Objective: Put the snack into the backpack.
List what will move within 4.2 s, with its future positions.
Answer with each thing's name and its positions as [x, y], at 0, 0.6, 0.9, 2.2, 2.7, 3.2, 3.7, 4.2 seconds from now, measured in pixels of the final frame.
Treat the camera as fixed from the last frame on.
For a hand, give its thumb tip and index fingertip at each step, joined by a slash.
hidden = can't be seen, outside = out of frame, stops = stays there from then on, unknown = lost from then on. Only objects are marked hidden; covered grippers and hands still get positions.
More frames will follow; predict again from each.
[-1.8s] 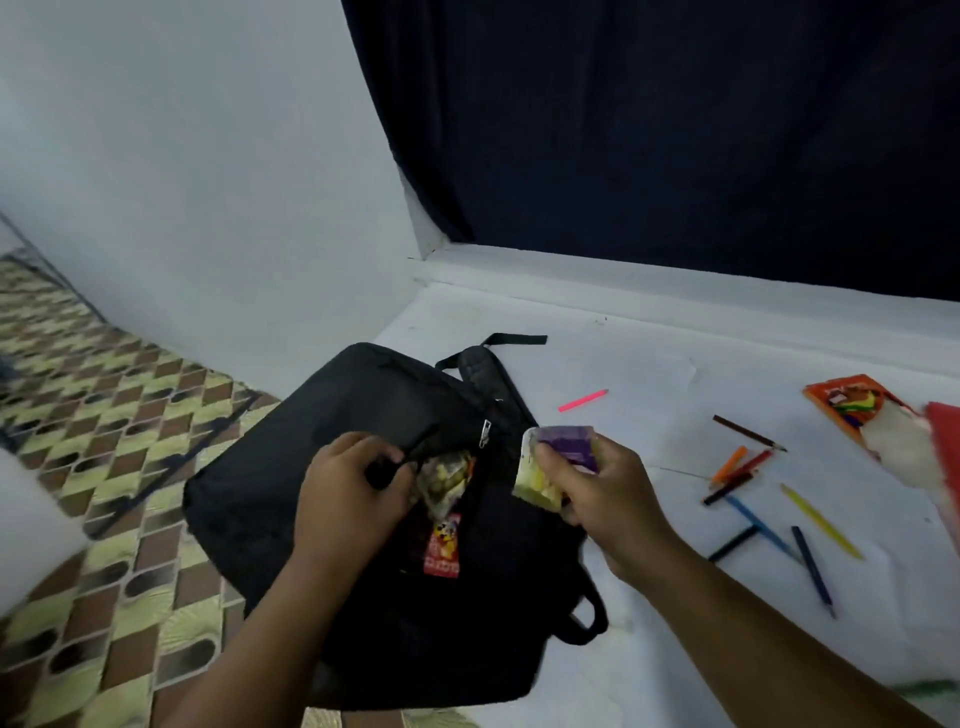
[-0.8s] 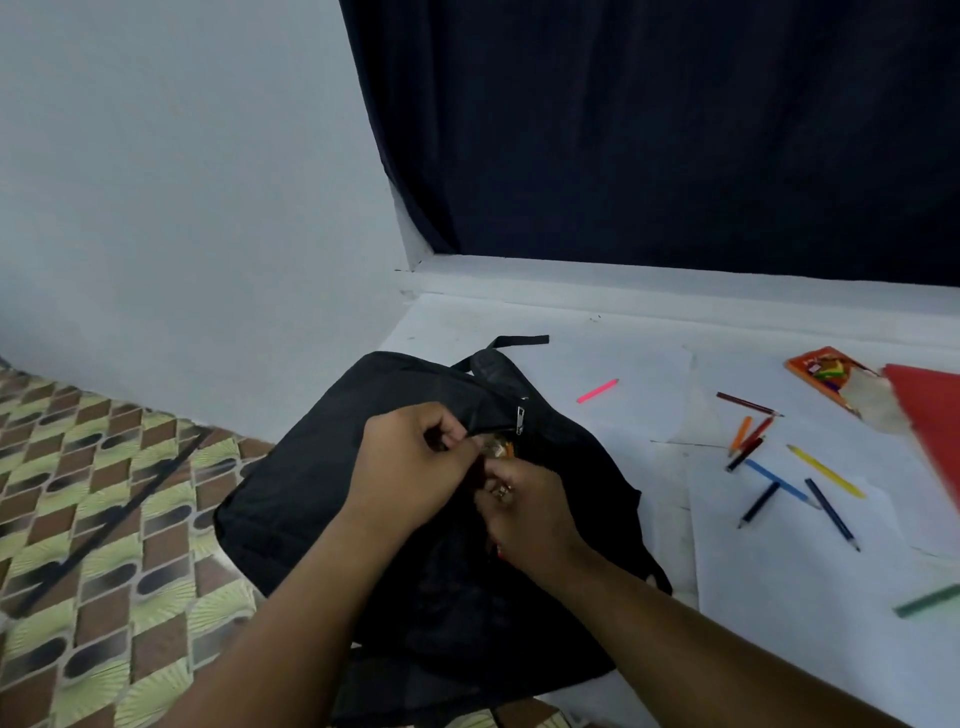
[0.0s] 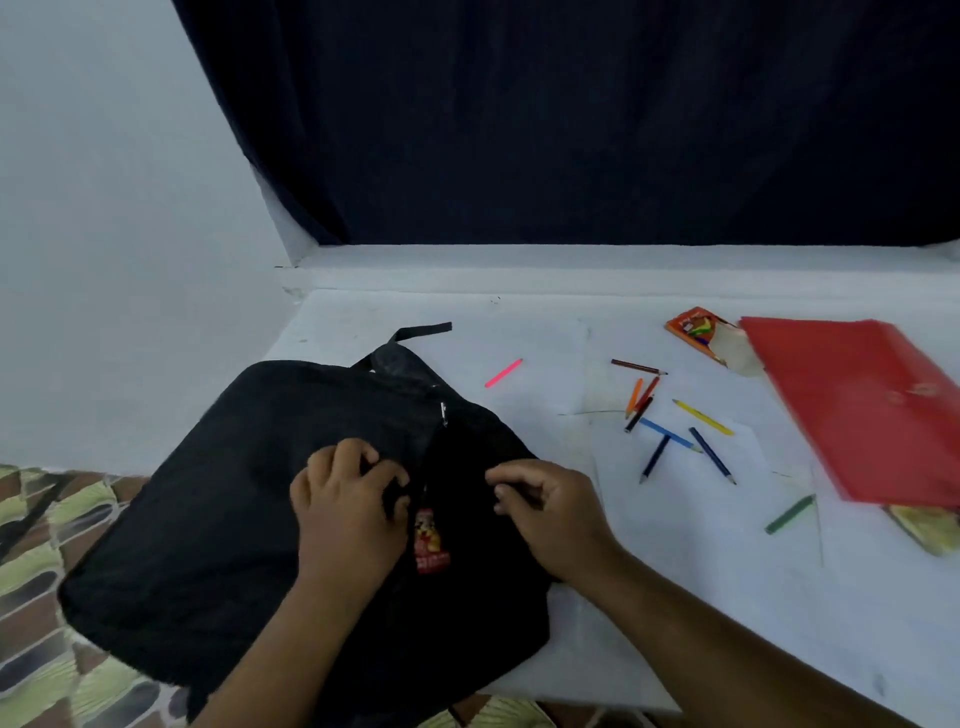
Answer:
purple and yellow snack packet: [927, 527] [927, 527] [852, 533] [717, 472] [465, 520] [423, 487] [418, 481] [418, 481]
red snack packet: [430, 542] [430, 542] [430, 542] [430, 542] [430, 542] [430, 542] [424, 545] [434, 498]
black backpack: [315, 533] [315, 533] [315, 533] [315, 533] [325, 528] [345, 532] stops
left hand: [403, 517]/[403, 491] [764, 505]/[740, 483] [811, 527]/[768, 493] [565, 466]/[565, 459] [355, 506]/[360, 519] [378, 517]/[372, 524] [388, 530]/[383, 531] [377, 521]/[372, 527]
right hand: [504, 488]/[490, 472] [847, 468]/[832, 450] [940, 554]/[902, 502] [744, 431]/[724, 431] [460, 512]/[457, 503] [410, 495]/[423, 482] [417, 513]/[418, 483] [422, 508]/[431, 447]

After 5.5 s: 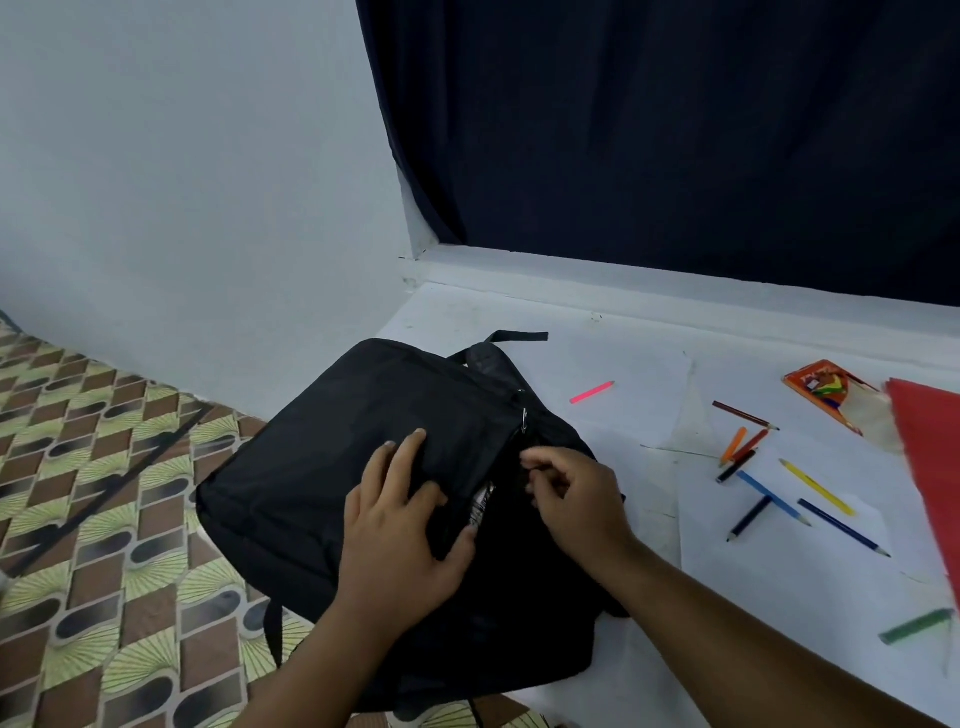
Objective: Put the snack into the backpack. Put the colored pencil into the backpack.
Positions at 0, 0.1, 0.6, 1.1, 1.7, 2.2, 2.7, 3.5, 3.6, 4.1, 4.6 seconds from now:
black backpack: [405, 518] [383, 491] stops
orange colored pencil box: [837, 395] [837, 395] [837, 395] [837, 395] [859, 403] [870, 444] [794, 585] [782, 607] [772, 604] [772, 602] [766, 597]
green pencil: [917, 626] [917, 626] [917, 626] [917, 626] [917, 626] [917, 626] [893, 612] [853, 589] [833, 612] [822, 631] [827, 637]
left hand: [465, 535]/[445, 520] [468, 518]/[448, 528] [599, 497]/[595, 480] [806, 464]/[799, 440] [827, 422]/[847, 418] [900, 496]/[869, 416] [804, 645]/[795, 552] [769, 660]/[742, 563] [766, 661]/[737, 564] [777, 653]/[737, 563] [774, 648]/[731, 560]
right hand: [542, 473]/[520, 459] [547, 466]/[531, 448] [673, 484]/[662, 463] [886, 485]/[887, 462] [920, 444]/[926, 431] [927, 469]/[921, 435] [858, 606]/[861, 555] [901, 598]/[879, 583] [879, 616]/[859, 600] [852, 631]/[825, 595] [859, 633]/[832, 609]

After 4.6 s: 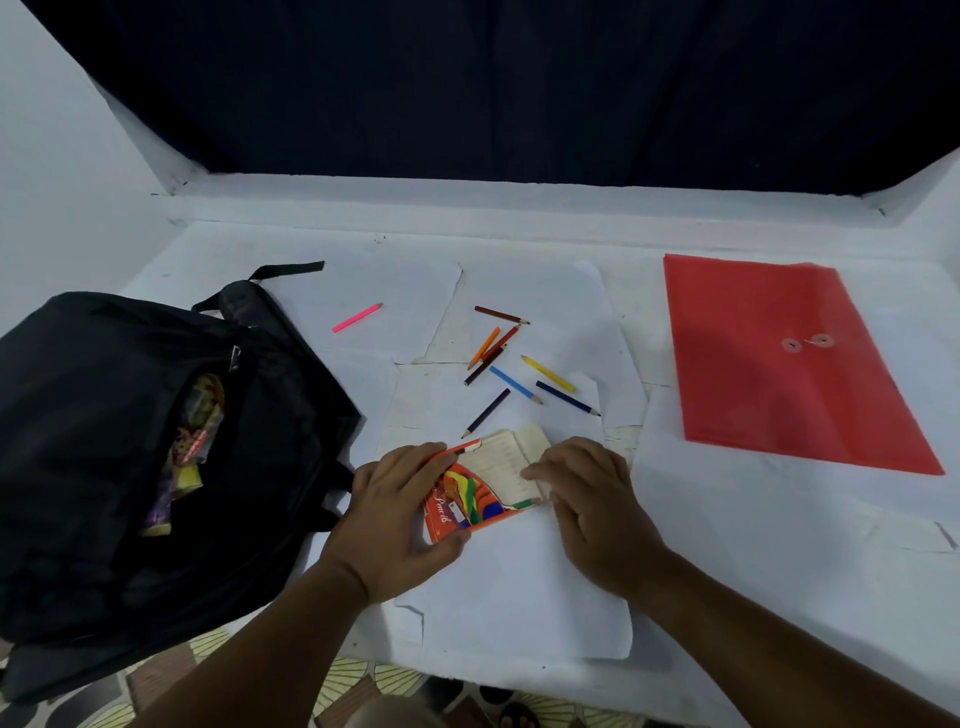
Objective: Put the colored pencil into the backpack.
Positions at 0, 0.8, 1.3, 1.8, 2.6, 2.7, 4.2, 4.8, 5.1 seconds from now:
navy blue pencil: [567, 396] [562, 400] [527, 459] [514, 495] [513, 496] [513, 496] hidden hidden hidden
light blue pencil: [516, 384] [516, 384] [516, 384] [516, 384] [511, 382] [511, 386] [512, 491] stops
dark purple pencil: [486, 411] [486, 411] [486, 411] [486, 411] [486, 411] [486, 411] [486, 411] [501, 387] [511, 439]
right hand: [548, 496]/[528, 480] [591, 412]/[588, 411] [565, 445]/[554, 439] [536, 485]/[524, 478] [531, 395]/[539, 388] [537, 394]/[540, 395] [524, 408]/[504, 397] [507, 384]/[497, 376] [524, 429]/[532, 425]

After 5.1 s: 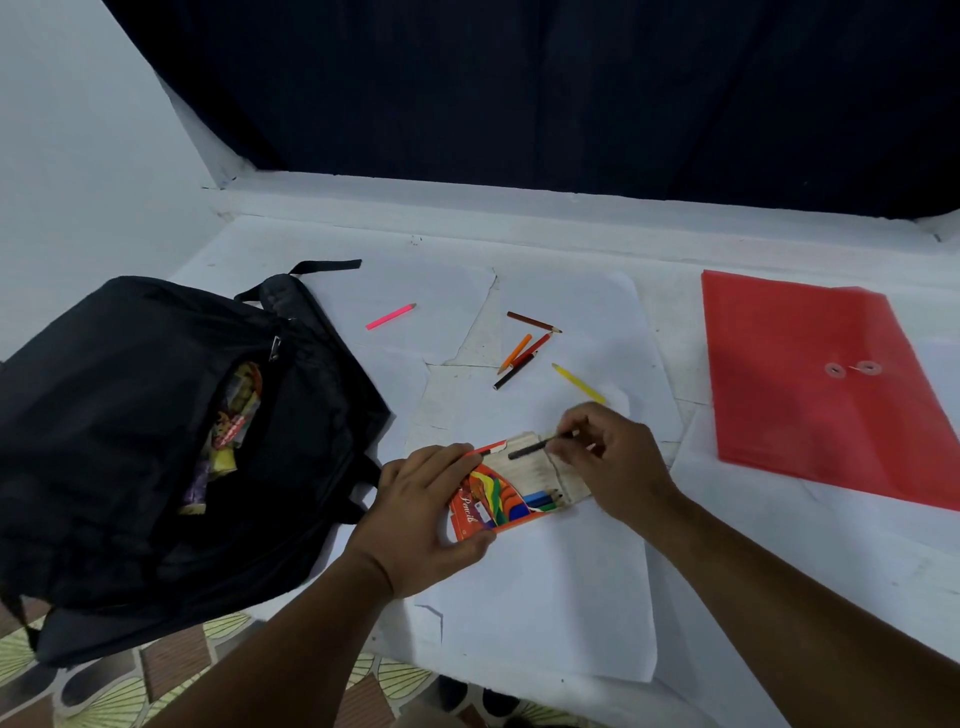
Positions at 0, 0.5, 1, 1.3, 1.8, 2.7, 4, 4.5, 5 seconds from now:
dark purple pencil: [538, 446] [535, 485] stops
yellow pencil: [579, 383] [579, 383] [579, 383] [579, 383] [579, 383] [575, 382] [535, 488] stops
dark brown pencil: [513, 372] [513, 372] [513, 372] [513, 372] [513, 372] [513, 372] [513, 372] [503, 381] [510, 405]
right hand: [552, 437]/[560, 433] [555, 468]/[535, 466] [548, 466]/[535, 464] [534, 475]/[534, 468] [550, 453]/[529, 447] [562, 408]/[576, 383] [540, 462]/[524, 466] [522, 385]/[503, 361] [515, 402]/[509, 400]

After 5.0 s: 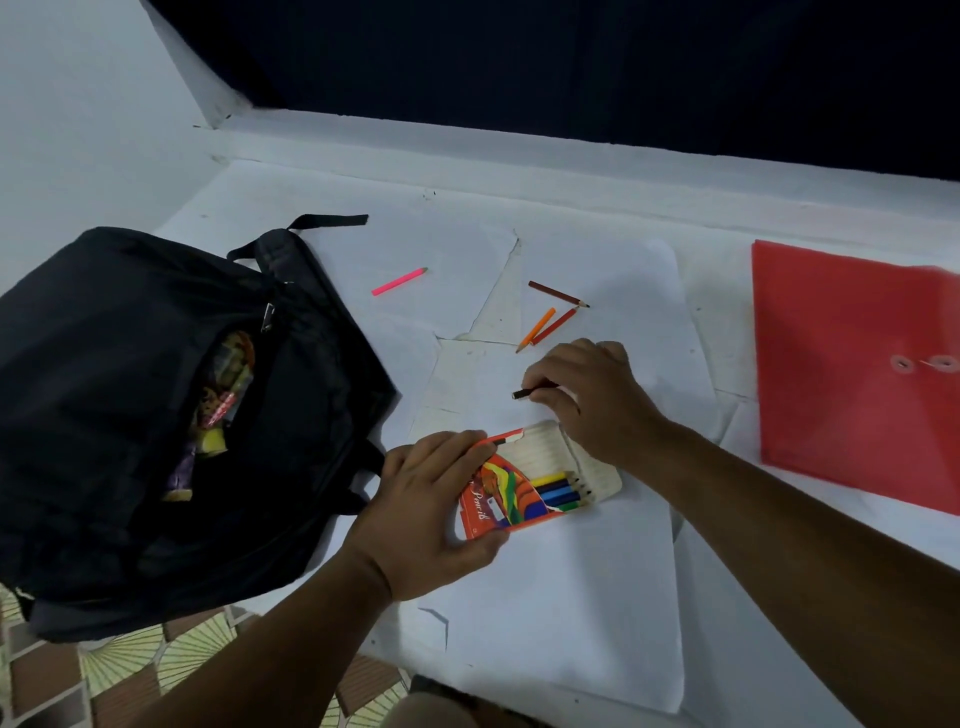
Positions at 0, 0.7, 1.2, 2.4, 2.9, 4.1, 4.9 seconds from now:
dark brown pencil: [531, 392] [544, 473] [547, 479] [552, 486] stops
red pencil: [554, 326] [554, 326] [554, 326] [527, 439] [550, 468] [547, 481] [547, 481]
orange pencil: [535, 329] [535, 329] [535, 329] [535, 329] [535, 329] [523, 346] [542, 422]
right hand: [536, 388]/[529, 385] [571, 453]/[552, 450] [554, 457]/[541, 448] [538, 435]/[525, 416] [571, 436]/[559, 423] [559, 367]/[522, 334] [566, 397]/[569, 397]

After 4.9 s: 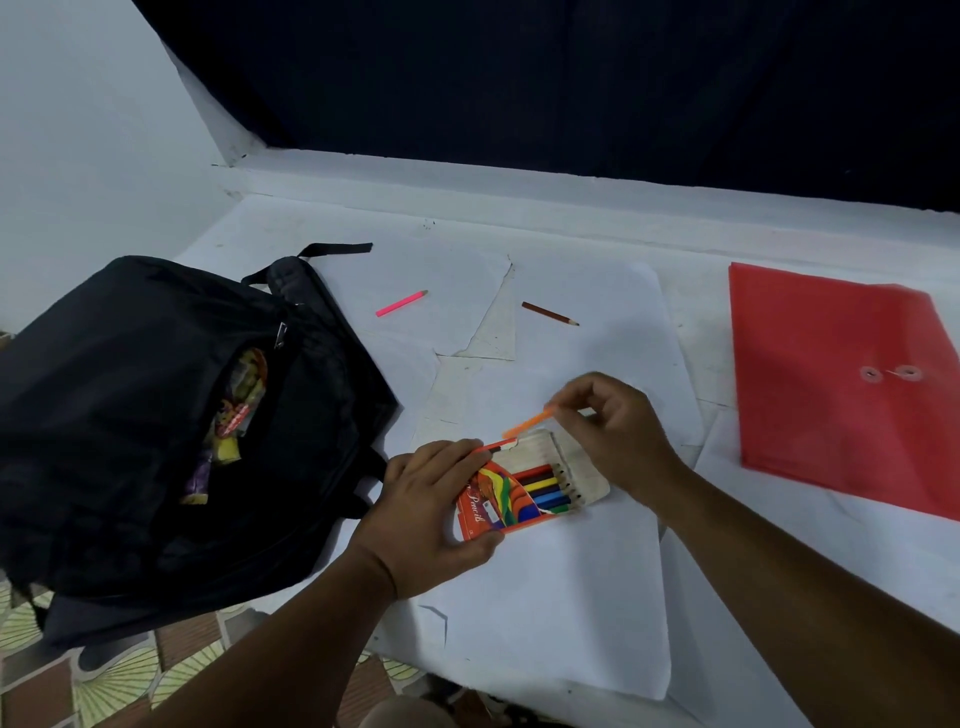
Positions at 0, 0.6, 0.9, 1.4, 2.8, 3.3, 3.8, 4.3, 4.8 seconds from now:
orange colored pencil box: [523, 483] [517, 485] [516, 486] [525, 482] [515, 487] [505, 470] [488, 445] stops
orange pencil: [530, 422] [538, 471] [537, 474] [522, 463] stops
reddish brown pencil: [549, 314] [549, 314] [549, 314] [549, 314] [523, 462] [487, 434] stops
pink pencil: [401, 303] [401, 303] [401, 303] [401, 303] [401, 303] [401, 303] [401, 303] [401, 302] [421, 318]
left hand: [504, 531]/[487, 450] [504, 532]/[488, 452] [505, 532]/[489, 452] [504, 530]/[488, 451] [503, 532]/[488, 451] [496, 515]/[470, 441] [479, 482]/[446, 426] stops
right hand: [555, 406]/[557, 405] [561, 450]/[532, 441] [558, 455]/[538, 454] [577, 360]/[560, 356] [549, 457]/[531, 453] [552, 412]/[532, 392] [448, 331]/[429, 312] [423, 306]/[422, 295] [442, 312]/[435, 317]

